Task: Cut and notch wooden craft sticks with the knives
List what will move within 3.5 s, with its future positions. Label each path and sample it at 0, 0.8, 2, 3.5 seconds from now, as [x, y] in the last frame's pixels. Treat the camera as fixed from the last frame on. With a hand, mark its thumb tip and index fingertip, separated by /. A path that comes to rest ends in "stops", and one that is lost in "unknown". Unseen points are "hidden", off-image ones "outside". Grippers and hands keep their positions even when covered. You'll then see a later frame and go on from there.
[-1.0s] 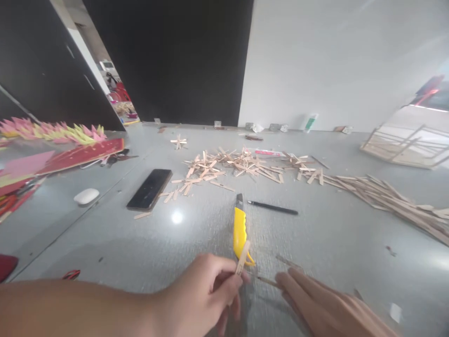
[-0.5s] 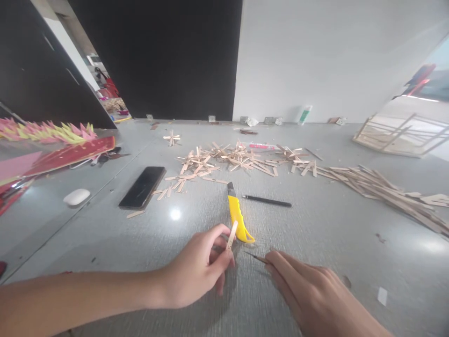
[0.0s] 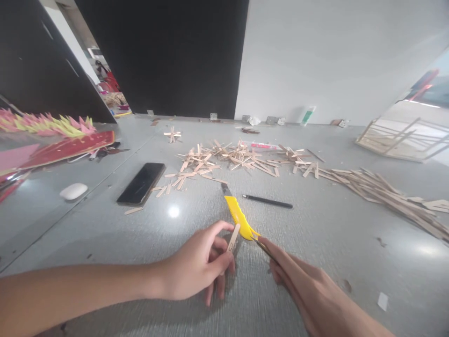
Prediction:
wooden craft stick: [232, 243] [240, 266] [239, 262] [232, 254]
slim gold and black craft knife: [270, 256] [317, 300] [298, 280] [275, 264]
left hand: [237, 253]/[238, 235] [239, 273]/[230, 291] [237, 270]/[228, 296] [233, 260]/[223, 284]
right hand: [293, 286]/[262, 243] [269, 261]/[266, 281] [250, 253]/[262, 282] [250, 269]/[242, 259]

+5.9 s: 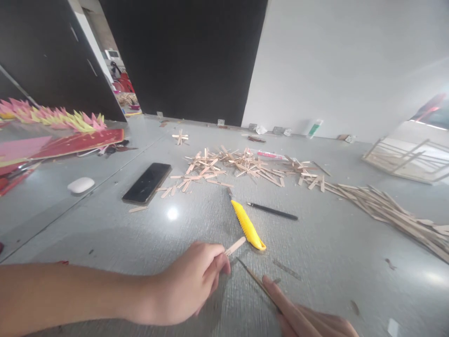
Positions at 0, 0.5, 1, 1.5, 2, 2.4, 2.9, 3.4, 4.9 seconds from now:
slim gold and black craft knife: hidden hidden [246, 271] [249, 262] [251, 269] [241, 261] [233, 259] [247, 265] [238, 260]
left hand: [222, 260]/[224, 281] [233, 257]/[219, 283] [236, 253]/[222, 278] [234, 255]/[221, 274] [233, 249]/[232, 260] [230, 256]/[236, 239] [231, 257]/[232, 235] [232, 255]/[231, 231] [227, 254]/[219, 275]

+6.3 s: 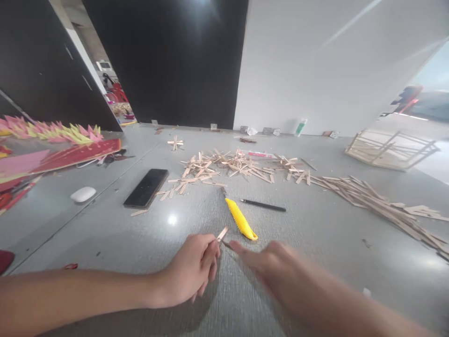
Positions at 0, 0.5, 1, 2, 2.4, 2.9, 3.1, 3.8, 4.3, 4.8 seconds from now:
wooden craft stick: [219, 238] [219, 239] [219, 239] [218, 236] [218, 236] [222, 235] [233, 246] [239, 269] [239, 279] [234, 264]
slim gold and black craft knife: [230, 247] [231, 252] [230, 248] [231, 243] [235, 242] [241, 243] [251, 252] [253, 260] [251, 265] [252, 260]
left hand: [223, 244]/[216, 261] [222, 244]/[216, 262] [222, 246]/[215, 265] [224, 244]/[215, 264] [223, 243]/[214, 265] [215, 244]/[223, 235] [212, 248]/[224, 232] [214, 259]/[227, 245] [222, 271]/[229, 265] [206, 278]/[230, 260]
right hand: [266, 268]/[234, 249] [277, 297]/[235, 257] [273, 280]/[235, 251] [272, 273]/[231, 249] [256, 253]/[230, 246] [256, 250]/[240, 225] [261, 253]/[243, 230] [263, 257]/[242, 239] [264, 259]/[243, 242] [264, 257]/[244, 243]

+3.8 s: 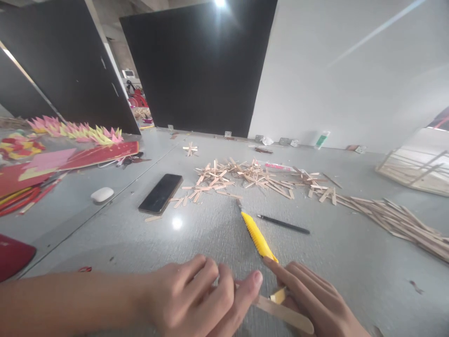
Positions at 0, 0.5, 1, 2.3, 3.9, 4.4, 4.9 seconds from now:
wooden craft stick: [270, 307] [272, 323] [271, 305] [245, 259] [247, 286] [253, 302] [250, 300]
slim gold and black craft knife: [282, 295] [280, 300] [280, 295] [281, 282] [309, 253] stops
yellow utility knife: [257, 235] [257, 235] [257, 235] [257, 235] hidden [332, 239] [351, 312]
left hand: [239, 289]/[253, 273] [250, 306]/[258, 300] [235, 316]/[263, 297] [251, 276]/[250, 276] [249, 289]/[244, 277] [258, 323]/[269, 284] [258, 332]/[269, 286]

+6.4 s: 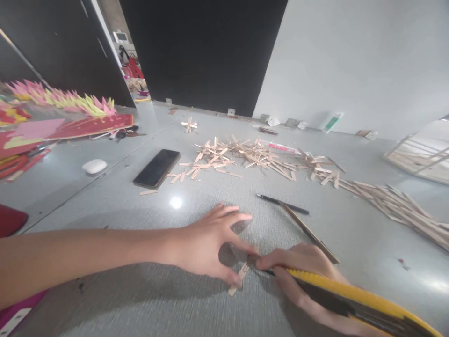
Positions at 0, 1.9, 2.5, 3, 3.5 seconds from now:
yellow utility knife: hidden [334, 291] [314, 257] [319, 254] [336, 277]
left hand: [248, 303]/[262, 257] [243, 255]/[258, 242] [243, 272]/[254, 262] [259, 304]/[253, 266] [255, 316]/[251, 254]

